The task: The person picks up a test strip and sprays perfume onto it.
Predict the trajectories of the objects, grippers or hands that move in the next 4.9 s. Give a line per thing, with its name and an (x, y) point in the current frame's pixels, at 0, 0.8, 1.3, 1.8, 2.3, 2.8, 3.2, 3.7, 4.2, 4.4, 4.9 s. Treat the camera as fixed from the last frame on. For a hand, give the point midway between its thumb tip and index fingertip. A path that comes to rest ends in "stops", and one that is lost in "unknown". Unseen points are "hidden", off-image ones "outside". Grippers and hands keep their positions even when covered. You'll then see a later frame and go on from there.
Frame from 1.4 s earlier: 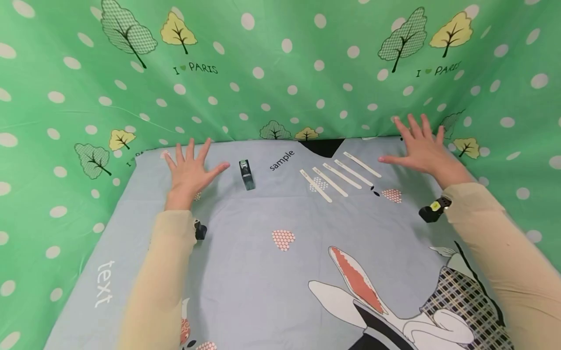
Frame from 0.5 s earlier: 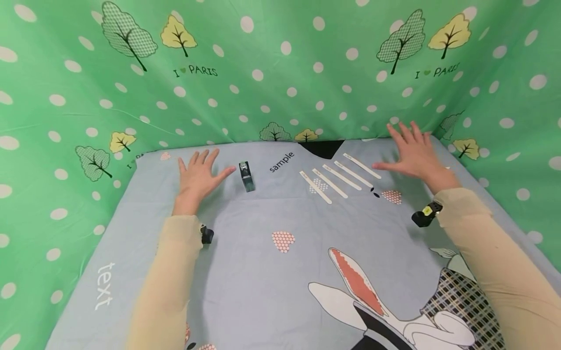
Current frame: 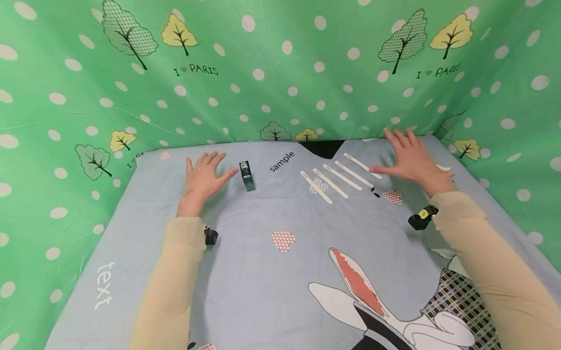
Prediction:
left hand: (226, 160) (233, 161) (239, 162) (242, 166) stops
right hand: (378, 148) (373, 154) (370, 157) (370, 156) (380, 154) (383, 164) (382, 172) (381, 176) stops

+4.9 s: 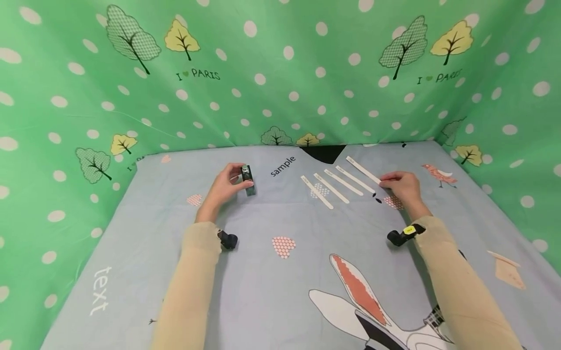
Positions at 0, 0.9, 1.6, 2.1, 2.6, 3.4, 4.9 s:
dark glass perfume bottle: (249, 180) (251, 175) (254, 170) (251, 167) (252, 168) (255, 170) (242, 165)
white paper test strip: (365, 171) (360, 168) (352, 166) (342, 163) (334, 159) (327, 154) (340, 150)
left hand: (243, 174) (247, 172) (250, 164) (247, 157) (249, 159) (256, 162) (241, 153)
right hand: (381, 181) (377, 178) (369, 175) (360, 171) (350, 165) (345, 159) (359, 156)

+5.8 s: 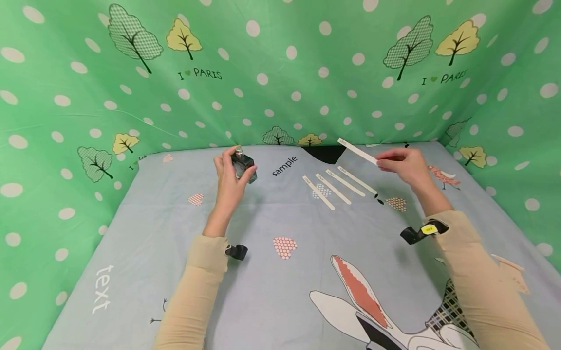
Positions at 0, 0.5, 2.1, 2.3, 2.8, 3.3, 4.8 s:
white paper test strip: (359, 153) (369, 152) (395, 164) (396, 168) (398, 172) stops
right hand: (375, 158) (384, 158) (407, 170) (408, 174) (414, 180) (416, 179) (387, 182)

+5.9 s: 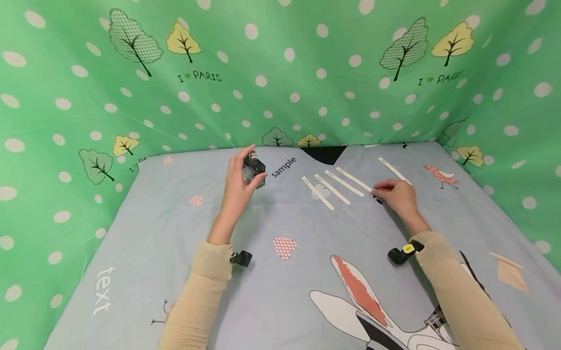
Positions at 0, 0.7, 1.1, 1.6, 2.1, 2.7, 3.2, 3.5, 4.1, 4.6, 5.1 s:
white paper test strip: (356, 180) (357, 175) (342, 164) (330, 161) (323, 161) (315, 159) (313, 158) (313, 159) (317, 158) (323, 157) (330, 158)
right hand: (374, 190) (372, 185) (361, 172) (349, 169) (343, 170) (336, 168) (333, 167) (333, 168) (337, 166) (343, 167) (349, 167)

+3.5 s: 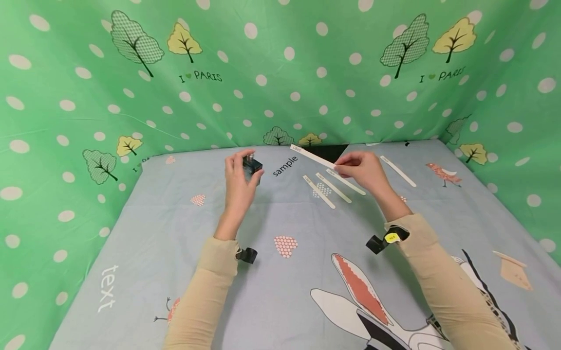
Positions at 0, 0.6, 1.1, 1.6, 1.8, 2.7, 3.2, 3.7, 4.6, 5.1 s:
white paper test strip: (314, 157) (318, 157) (324, 156) (331, 157) (332, 157) (343, 161) (351, 164) (362, 166) (381, 168) (385, 171)
right hand: (333, 166) (337, 165) (344, 166) (350, 166) (351, 166) (361, 170) (369, 173) (379, 174) (397, 178) (401, 181)

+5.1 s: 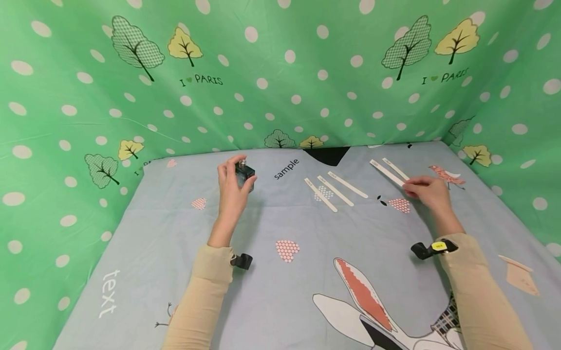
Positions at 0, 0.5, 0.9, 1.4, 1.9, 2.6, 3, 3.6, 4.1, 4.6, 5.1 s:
right hand: (403, 184) (407, 186) (409, 187) (411, 187) (408, 186) (397, 187) (391, 187) (380, 188) (373, 188) (367, 190) (365, 193)

